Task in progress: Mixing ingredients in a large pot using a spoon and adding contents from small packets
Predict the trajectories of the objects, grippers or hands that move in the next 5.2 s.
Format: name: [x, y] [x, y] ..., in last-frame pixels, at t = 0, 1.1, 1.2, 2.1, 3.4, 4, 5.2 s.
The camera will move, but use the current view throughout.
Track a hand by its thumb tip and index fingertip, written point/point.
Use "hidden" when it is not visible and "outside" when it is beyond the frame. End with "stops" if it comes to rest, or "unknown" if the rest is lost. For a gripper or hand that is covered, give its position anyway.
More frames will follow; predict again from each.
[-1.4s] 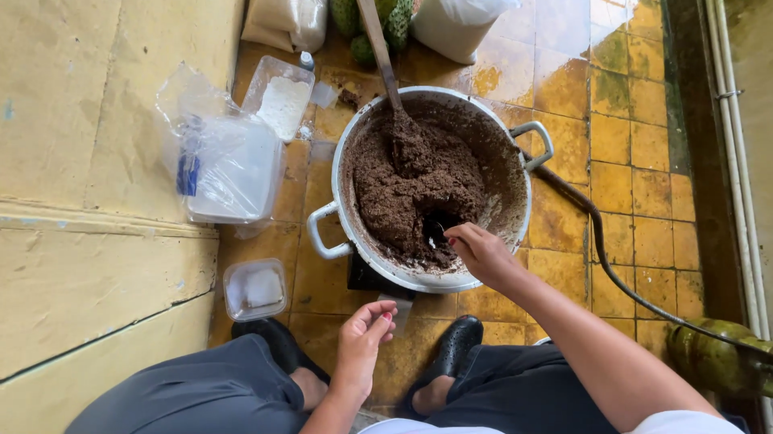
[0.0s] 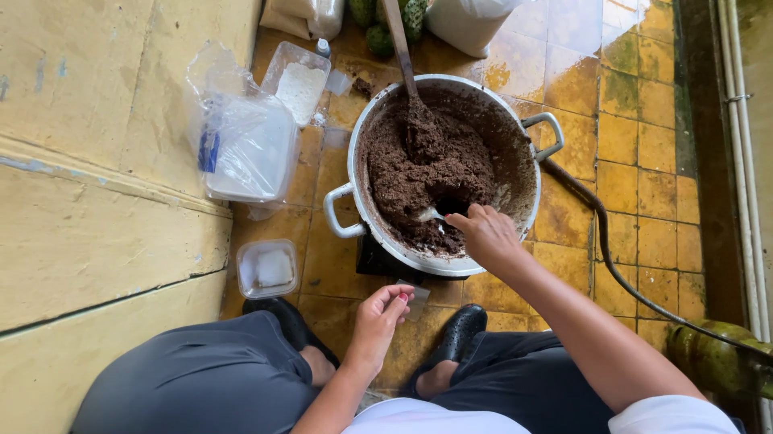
metal spoon: [440, 217] [440, 204] [439, 207] [455, 227] [479, 208] [457, 218] [460, 217]
right hand: [478, 224]/[448, 214] [467, 214]/[448, 205] [470, 217]/[446, 208] [477, 232]/[462, 228] [492, 221]/[490, 217] [467, 223]/[458, 219] [481, 215]/[474, 214]

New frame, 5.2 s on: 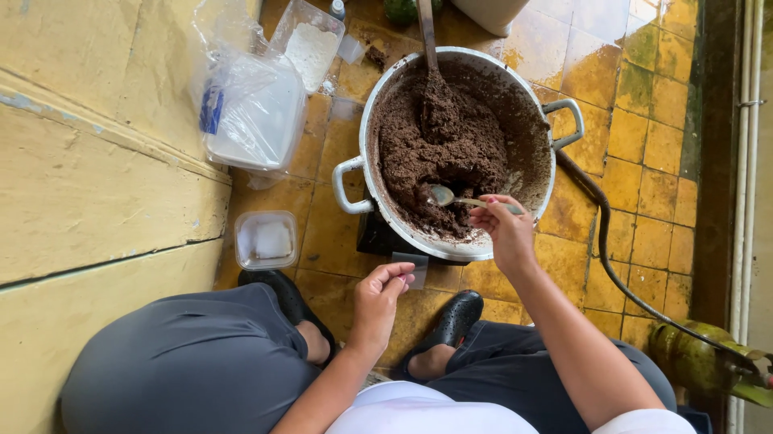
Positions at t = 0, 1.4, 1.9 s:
metal spoon: [469, 201] [436, 215] [435, 220]
right hand: [491, 201]/[484, 199] [448, 224]/[439, 218] [448, 228]/[441, 221]

